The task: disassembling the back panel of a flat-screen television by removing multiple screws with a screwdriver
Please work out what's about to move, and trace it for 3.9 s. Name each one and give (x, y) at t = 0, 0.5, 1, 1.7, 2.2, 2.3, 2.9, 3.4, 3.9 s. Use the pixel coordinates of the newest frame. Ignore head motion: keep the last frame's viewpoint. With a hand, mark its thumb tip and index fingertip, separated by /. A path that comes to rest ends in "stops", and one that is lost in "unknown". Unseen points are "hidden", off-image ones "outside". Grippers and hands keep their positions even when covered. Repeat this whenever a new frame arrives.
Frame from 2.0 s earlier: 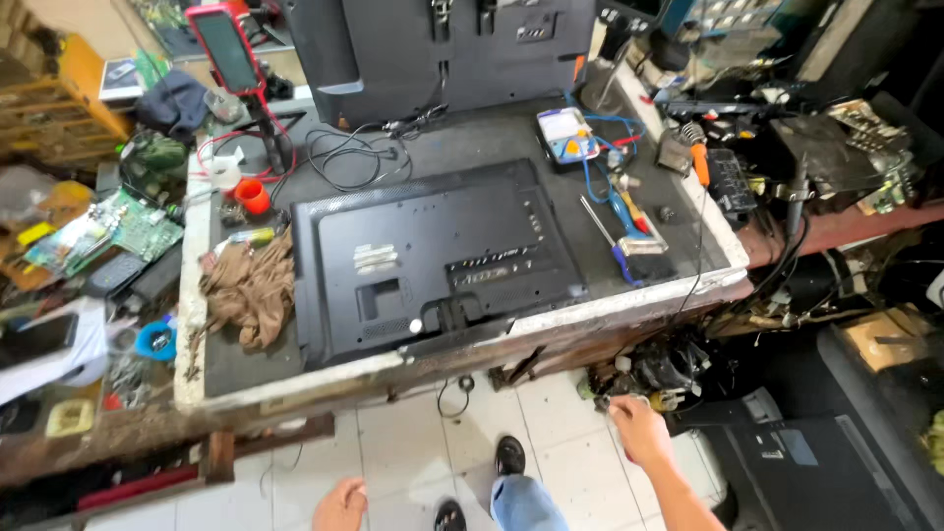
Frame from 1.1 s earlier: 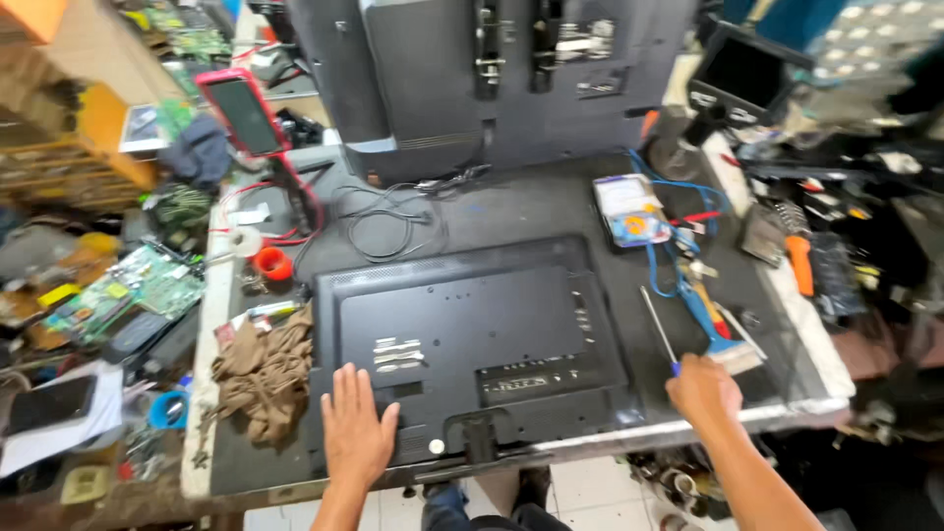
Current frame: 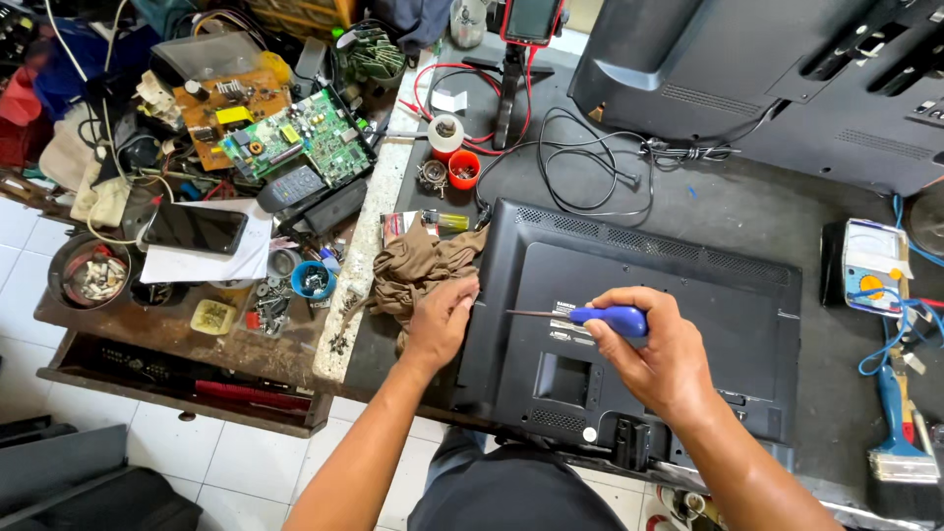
blue-handled screwdriver: (590, 316) (529, 277) (501, 279) (505, 275) (493, 283) (503, 265) (504, 279) (488, 275) (502, 266)
brown cloth rag: (417, 265) (410, 254) (418, 260) (270, 213) (308, 187) stops
cigarette pack with yellow lighter: (411, 224) (411, 224) (411, 224) (411, 224) (411, 224) (411, 224) (401, 221) (395, 242) (278, 292)
left hand: (471, 302)/(482, 281) (456, 287)/(461, 260) (449, 282)/(440, 269) (260, 188)/(236, 194) (482, 299)/(490, 281) (473, 285)/(484, 266) (454, 209)/(453, 213) (411, 251)/(378, 223) (297, 304)/(257, 281)
right hand: (596, 324)/(615, 303) (532, 285)/(541, 262) (497, 288)/(508, 268) (500, 283)/(509, 254) (494, 291)/(502, 277) (501, 282)/(516, 262) (503, 290)/(515, 271) (505, 283)/(506, 267) (510, 278)/(528, 256)

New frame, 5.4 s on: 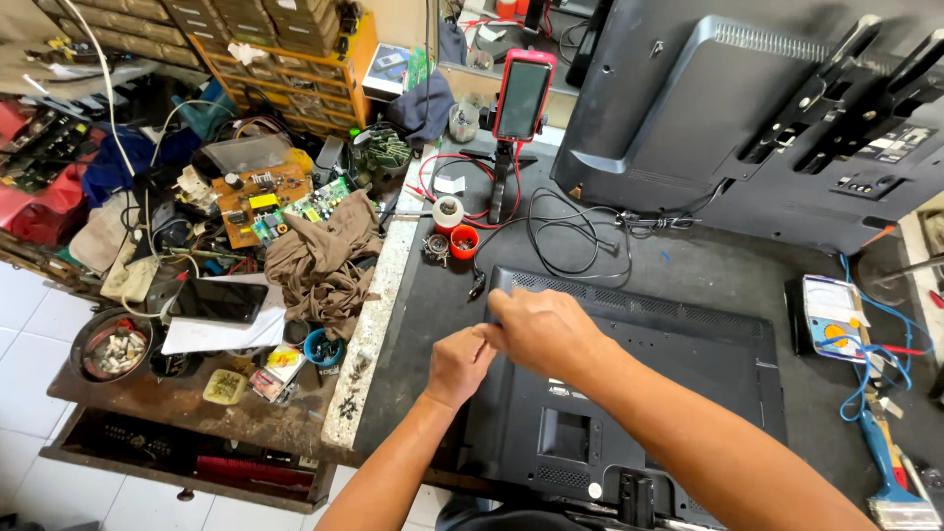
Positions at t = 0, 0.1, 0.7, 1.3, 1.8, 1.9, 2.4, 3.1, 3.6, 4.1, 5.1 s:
blue-handled screwdriver: (496, 324) (489, 338) (499, 330) (518, 325) (516, 319) (517, 313) (551, 231) (518, 237) (519, 232) (520, 225) (510, 219)
left hand: (492, 337)/(487, 352) (493, 339)/(489, 352) (483, 356)/(479, 340) (493, 362)/(475, 349) (492, 358)/(479, 343) (489, 354)/(481, 344) (497, 302)/(494, 301) (504, 284)/(500, 285) (481, 264)/(487, 264) (479, 270)/(482, 269) (513, 248)/(511, 250)
right hand: (484, 340)/(502, 313) (486, 342)/(497, 316) (494, 342)/(506, 319) (508, 338)/(518, 314) (523, 330)/(519, 306) (530, 327)/(525, 302) (552, 233)/(565, 214) (518, 250)/(517, 226) (517, 240)/(518, 221) (511, 230)/(516, 214) (501, 228)/(514, 213)

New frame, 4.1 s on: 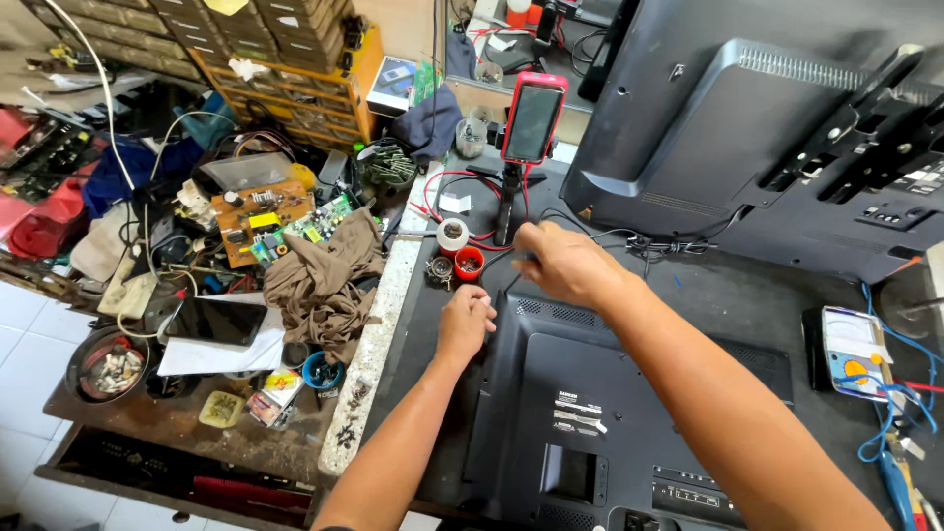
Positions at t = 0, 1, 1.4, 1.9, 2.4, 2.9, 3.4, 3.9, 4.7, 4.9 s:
blue-handled screwdriver: (524, 265) (513, 257) (517, 265) (521, 271) (530, 267) (533, 266) (532, 279) (626, 278) (675, 300) (667, 302)
left hand: (480, 302)/(484, 300) (516, 282)/(514, 282) (520, 284)/(514, 282) (519, 285)/(513, 281) (522, 285)/(511, 279) (524, 288)/(520, 283) (521, 291)/(518, 282) (526, 301)/(523, 302) (598, 324)/(604, 314) (600, 325)/(606, 314)
right hand: (514, 271)/(519, 252) (503, 267)/(517, 251) (516, 265)/(520, 253) (518, 273)/(513, 252) (514, 270)/(534, 251) (520, 275)/(528, 245) (534, 280)/(537, 264) (636, 292)/(640, 258) (671, 307)/(677, 287) (662, 309)/(665, 289)

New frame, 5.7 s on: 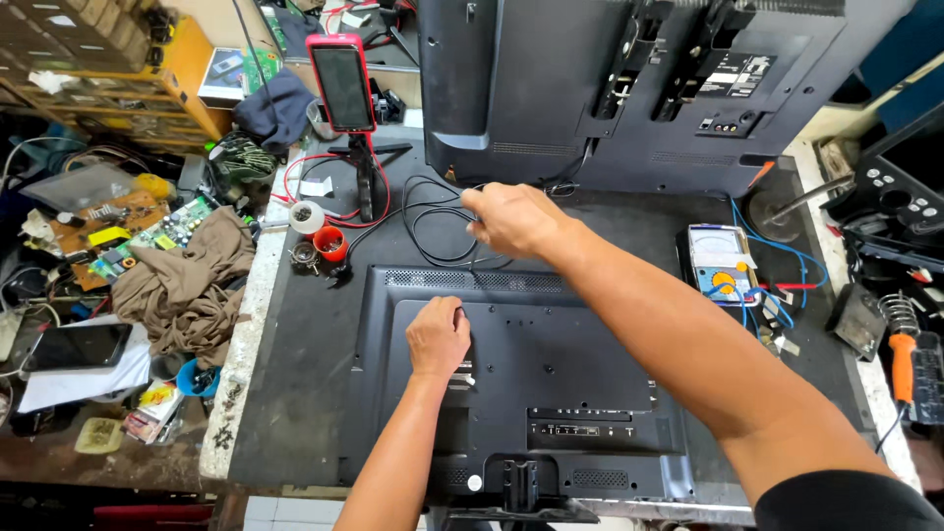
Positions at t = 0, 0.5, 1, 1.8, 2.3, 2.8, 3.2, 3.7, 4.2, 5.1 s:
blue-handled screwdriver: (479, 229) (483, 247) (459, 245) (464, 231) (463, 251) (467, 246) (505, 244) (637, 224) (619, 257) (598, 243)
left hand: (460, 317)/(460, 312) (460, 318)/(458, 317) (467, 262)/(462, 271) (475, 259)/(472, 262) (476, 262)/(471, 259) (478, 268)/(470, 269) (467, 291)/(460, 266) (521, 274)/(514, 290) (554, 297)/(554, 281) (566, 294)/(562, 282)
right hand: (473, 231)/(486, 219) (474, 249)/(474, 237) (450, 256)/(446, 230) (454, 252)/(464, 228) (462, 254)/(461, 235) (456, 259)/(478, 243) (511, 258)/(510, 232) (643, 225)/(654, 214) (619, 255)/(627, 242) (577, 252)/(620, 247)

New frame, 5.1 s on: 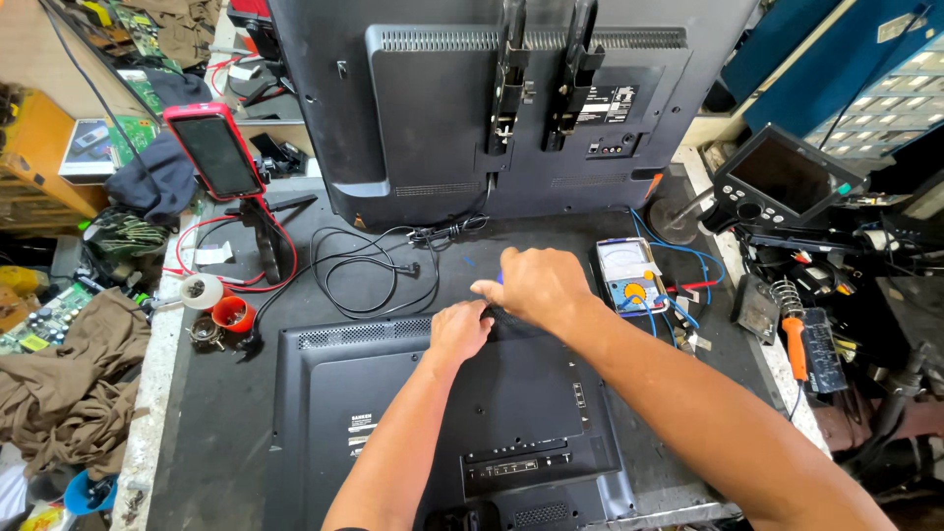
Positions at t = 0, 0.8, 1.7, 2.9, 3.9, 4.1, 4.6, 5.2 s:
blue-handled screwdriver: (500, 280) (502, 287) (511, 265) (505, 281) (504, 281) (503, 283) (505, 285) (509, 278)
left hand: (489, 325)/(486, 312) (486, 325)/(487, 308) (483, 324)/(472, 316) (471, 266)/(464, 259) (465, 262)/(465, 269) stops
right hand: (480, 293)/(523, 280) (494, 300)/(503, 278) (492, 277)/(508, 263) (500, 292)/(508, 273) stops

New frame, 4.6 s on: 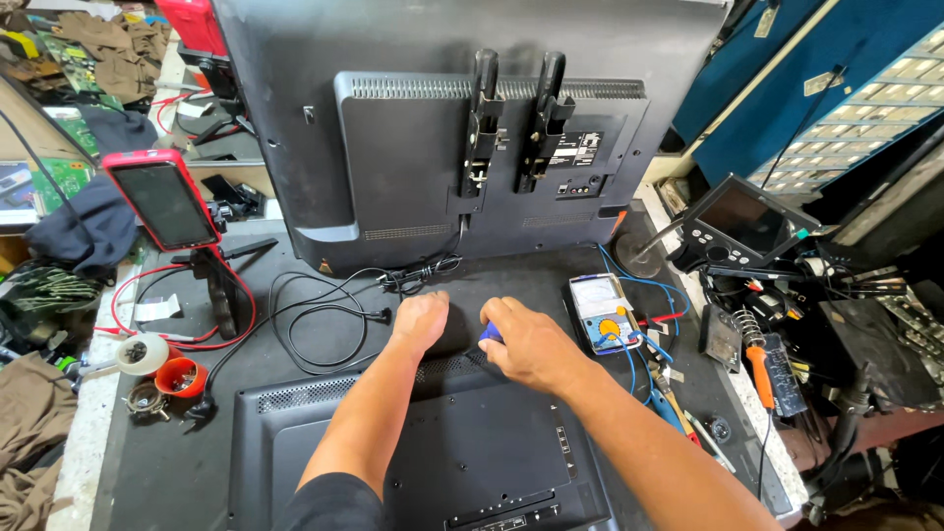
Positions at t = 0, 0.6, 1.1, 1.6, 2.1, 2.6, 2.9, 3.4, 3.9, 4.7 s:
blue-handled screwdriver: (488, 335) (493, 328) (490, 330) (487, 316) (483, 309) (478, 324) (476, 336) (477, 312) (483, 332) (566, 322)
left hand: (436, 307)/(438, 309) (440, 306)/(437, 309) (439, 300)/(442, 306) (277, 425)/(276, 424) (153, 445)/(157, 443) (280, 374)/(281, 378) (472, 344)/(473, 333) (477, 337)/(472, 340) (480, 339)/(464, 343) (495, 358)/(491, 356)
right hand: (484, 348)/(491, 328) (488, 341)/(493, 321) (486, 342)/(492, 325) (476, 326)/(487, 301) (467, 318)/(484, 297) (469, 344)/(468, 314) (472, 342)/(468, 326) (464, 333)/(476, 301) (484, 341)/(471, 322) (573, 331)/(569, 306)

